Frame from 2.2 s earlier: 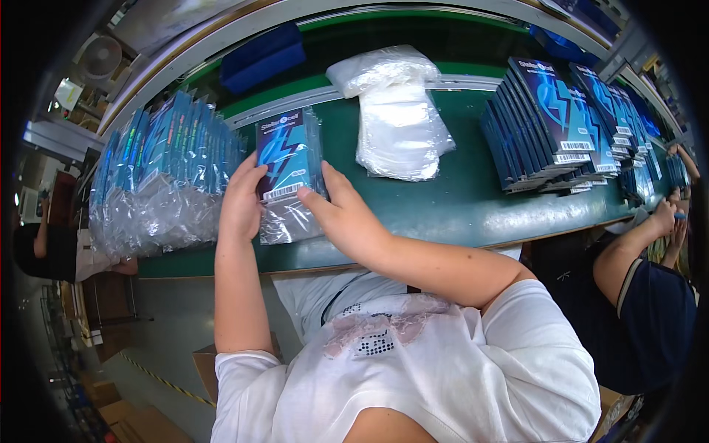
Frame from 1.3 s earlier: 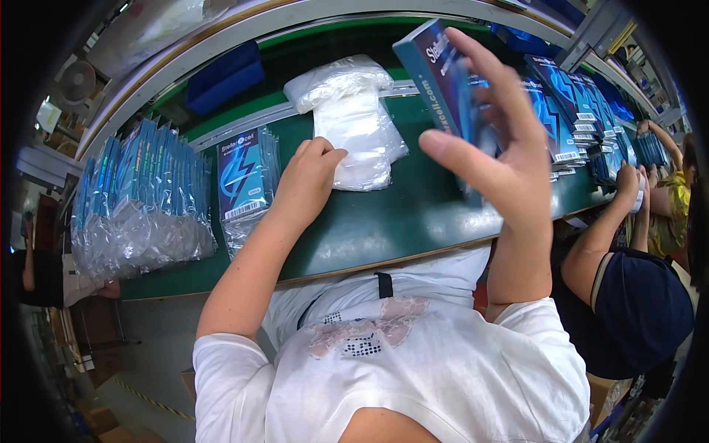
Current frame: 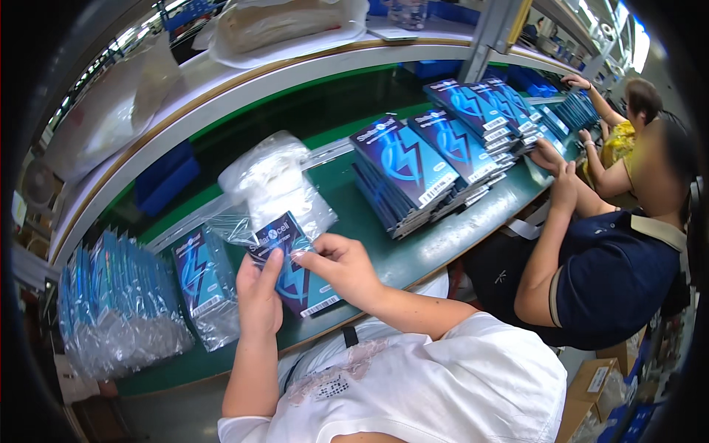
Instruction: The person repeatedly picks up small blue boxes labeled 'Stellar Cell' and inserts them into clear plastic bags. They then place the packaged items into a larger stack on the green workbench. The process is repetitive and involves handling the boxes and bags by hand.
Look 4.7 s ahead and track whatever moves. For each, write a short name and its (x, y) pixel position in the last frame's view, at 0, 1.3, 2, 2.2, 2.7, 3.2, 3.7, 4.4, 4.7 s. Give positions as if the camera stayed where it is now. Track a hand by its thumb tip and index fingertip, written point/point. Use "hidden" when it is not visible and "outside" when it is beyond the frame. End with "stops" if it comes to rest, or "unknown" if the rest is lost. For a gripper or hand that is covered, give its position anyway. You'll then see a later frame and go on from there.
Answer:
blue Stellar Cell box: (295, 268) (192, 271) stops
blue Stellar Cell box: (407, 162) (407, 162) (388, 165) (377, 169) (336, 274) (317, 271) (318, 256) (333, 195) (270, 252)
clear plastic bag: (266, 227) (199, 288) stops
clear plastic bag: hidden hidden (285, 227) (284, 225) (286, 225) (284, 224) (291, 227) (331, 227) (273, 267)
left hand: (272, 252)/(274, 237) (221, 280)/(181, 262) (279, 265)/(286, 247) (279, 255)/(283, 242) (281, 260)/(288, 247) (271, 253)/(274, 240) (286, 260)/(284, 246) (301, 279)/(326, 266) (257, 273)/(292, 256)
right hand: (299, 263)/(305, 263) (330, 268)/(309, 237) (370, 181)/(391, 113) (362, 198)/(377, 120) (337, 251)/(316, 253) (316, 252)/(295, 242) (322, 239)/(327, 240) (358, 235)/(339, 234) (284, 358)/(254, 347)

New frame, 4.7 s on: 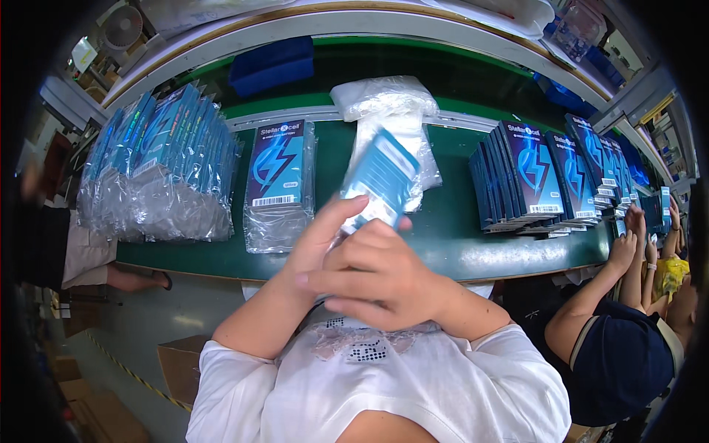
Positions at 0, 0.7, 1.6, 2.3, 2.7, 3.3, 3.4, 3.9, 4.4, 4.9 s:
blue Stellar Cell box: (381, 181) (265, 160) (275, 158) (275, 158) (275, 158) (275, 158) (275, 158) (275, 158) (275, 158) hidden
blue Stellar Cell box: (534, 168) (534, 168) hidden (533, 182) (394, 232) (406, 217) (404, 212) (394, 187) (408, 210) (266, 152)
clear plastic bag: (374, 197) (267, 183) (275, 181) (275, 181) (275, 181) (275, 181) (275, 181) (275, 181) (275, 181) hidden
clear plastic bag: hidden hidden hidden (390, 166) (387, 158) (393, 167) (393, 172) (387, 164) (393, 223) (269, 178)
left hand: (356, 195)/(392, 195) (223, 154)/(250, 157) (250, 211)/(237, 172) (373, 180)/(380, 173) (371, 190)/(379, 175) (378, 196)/(387, 187) (382, 199)/(384, 187) (374, 182)/(388, 174) (373, 221)/(388, 183) (294, 172)/(285, 138)
right hand: (342, 295)/(320, 272) (323, 160)/(330, 156) (509, 147)/(506, 121) (528, 191)/(530, 134) (405, 210)/(383, 186) (416, 200)/(417, 191) (415, 199)/(421, 201) (409, 227)/(425, 172) (357, 304)/(328, 292) (386, 249)/(380, 220)

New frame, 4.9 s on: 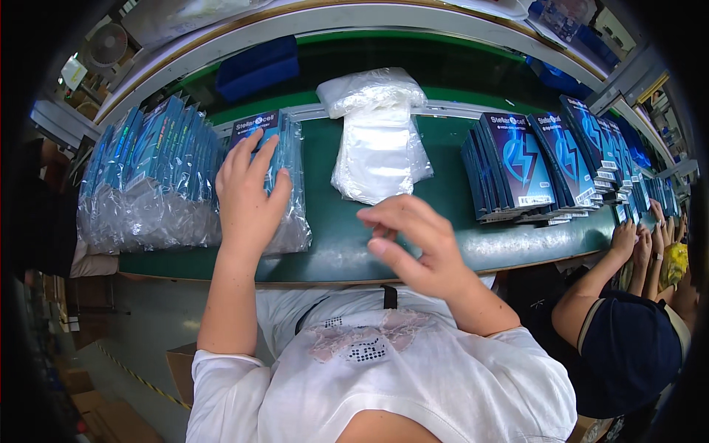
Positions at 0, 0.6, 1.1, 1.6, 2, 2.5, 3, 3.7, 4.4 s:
blue Stellar Cell box: (518, 159) (503, 152) (419, 215) (392, 216) (402, 224) (403, 192) (379, 165) (245, 132) (249, 154)
clear plastic bag: hidden (376, 161) (382, 160) (381, 145) (382, 152) (390, 150) (367, 147) (246, 156) (252, 180)
left hand: (282, 173)/(272, 140) (352, 181)/(365, 172) (368, 173)/(375, 163) (358, 178)/(369, 166) (361, 167)/(365, 165) (373, 189)/(372, 171) (370, 179)/(382, 167) (263, 168)/(243, 114) (206, 163)/(242, 163)
right hand: (375, 246)/(367, 216) (491, 168)/(505, 138) (432, 187)/(408, 175) (400, 197)/(385, 172) (406, 210)/(399, 181) (414, 180)/(421, 187) (388, 227)/(422, 137) (348, 279)/(326, 235) (319, 139)/(304, 145)

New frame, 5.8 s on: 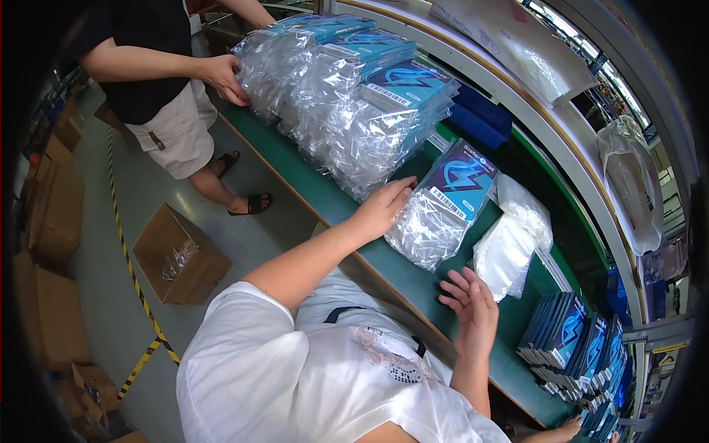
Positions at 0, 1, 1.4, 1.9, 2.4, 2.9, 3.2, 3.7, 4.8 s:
blue Stellar Cell box: (568, 330) (566, 317) (524, 323) (498, 318) (496, 335) (486, 315) (490, 306) (502, 279) (459, 180)
clear plastic bag: hidden (500, 260) (511, 263) (504, 264) (504, 266) (508, 258) (505, 264) (513, 259) (446, 197)
left hand: (409, 193)/(413, 179) (472, 263)/(481, 265) (488, 261)/(504, 243) (481, 274)/(493, 247) (486, 268)/(493, 267) (486, 258)/(486, 257) (481, 264)/(489, 259) (508, 261)/(512, 259) (471, 227)/(474, 180)
right hand: (476, 284)/(465, 269) (552, 324)/(581, 308) (548, 308)/(527, 306) (517, 305)/(501, 298) (514, 329)/(509, 306) (503, 307)/(495, 282) (504, 300)/(505, 285) (496, 301)/(506, 290) (488, 308)/(502, 279)

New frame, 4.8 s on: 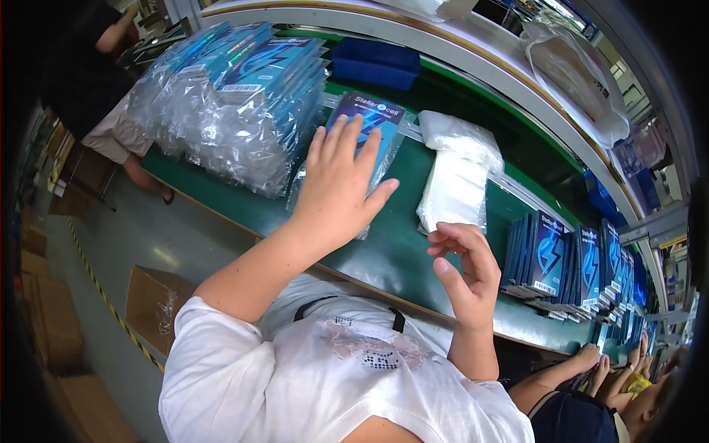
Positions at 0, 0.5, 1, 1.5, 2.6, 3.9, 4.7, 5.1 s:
tall stack of bagged blue boxes: (166, 83) (166, 83) (189, 81) (178, 88) (162, 95) (145, 89) stops
large bunch of bagged blue boxes: (241, 111) (241, 111) (241, 111) (241, 111) (241, 111) (237, 100) (228, 102) (221, 93)
left hand: (390, 180)/(375, 130) (163, 159)/(148, 161) (208, 132)/(179, 120) (202, 130)/(180, 120) (184, 128)/(164, 118) (185, 121)/(196, 117) (168, 127)/(180, 125) (257, 158)/(280, 154)
right hand: (437, 264)/(442, 226) (434, 237)/(431, 225) (446, 240)/(444, 234) (442, 241)/(439, 235) (296, 251)/(286, 235) (289, 118)/(276, 119) (236, 175)/(261, 170) (436, 206)/(411, 195)

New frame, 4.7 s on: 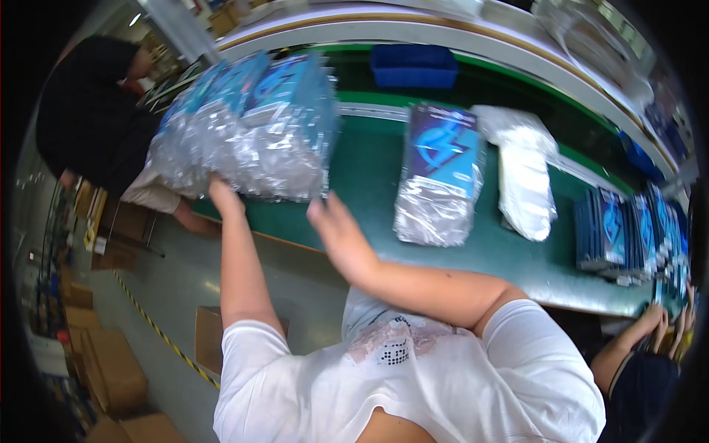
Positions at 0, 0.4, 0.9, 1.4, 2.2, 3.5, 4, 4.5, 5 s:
blue Stellar Cell box: (443, 150) (443, 150) (409, 143) (375, 127) (405, 128) stops
blue Stellar Cell box: (612, 226) (612, 226) (612, 226) (612, 226) (602, 215) (523, 244) (527, 250) (535, 232) (587, 191)
clear plastic bag: (439, 173) (439, 173) (408, 168) (371, 152) (388, 152) stops
clear plastic bag: hidden hidden hidden hidden (539, 196) (532, 181) (535, 189) (542, 194) (583, 215)
short stack of bagged blue boxes: (439, 177) (439, 177) (409, 173) (380, 159) (397, 162) stops
left hand: (211, 170)/(222, 165) (333, 186)/(349, 177) (376, 114)/(413, 130) (335, 102)/(372, 121) (507, 216)/(519, 203) (501, 201)/(506, 196) (500, 203)/(512, 192) (526, 212)/(520, 198) (544, 237)/(549, 243)
right hand: (314, 208)/(332, 196) (517, 202)/(486, 194) (440, 116)/(413, 136) (430, 125)/(407, 131) (584, 214)/(605, 200) (540, 236)/(523, 211) (540, 240)/(536, 221) (548, 239)/(548, 245) (592, 239)/(599, 225)

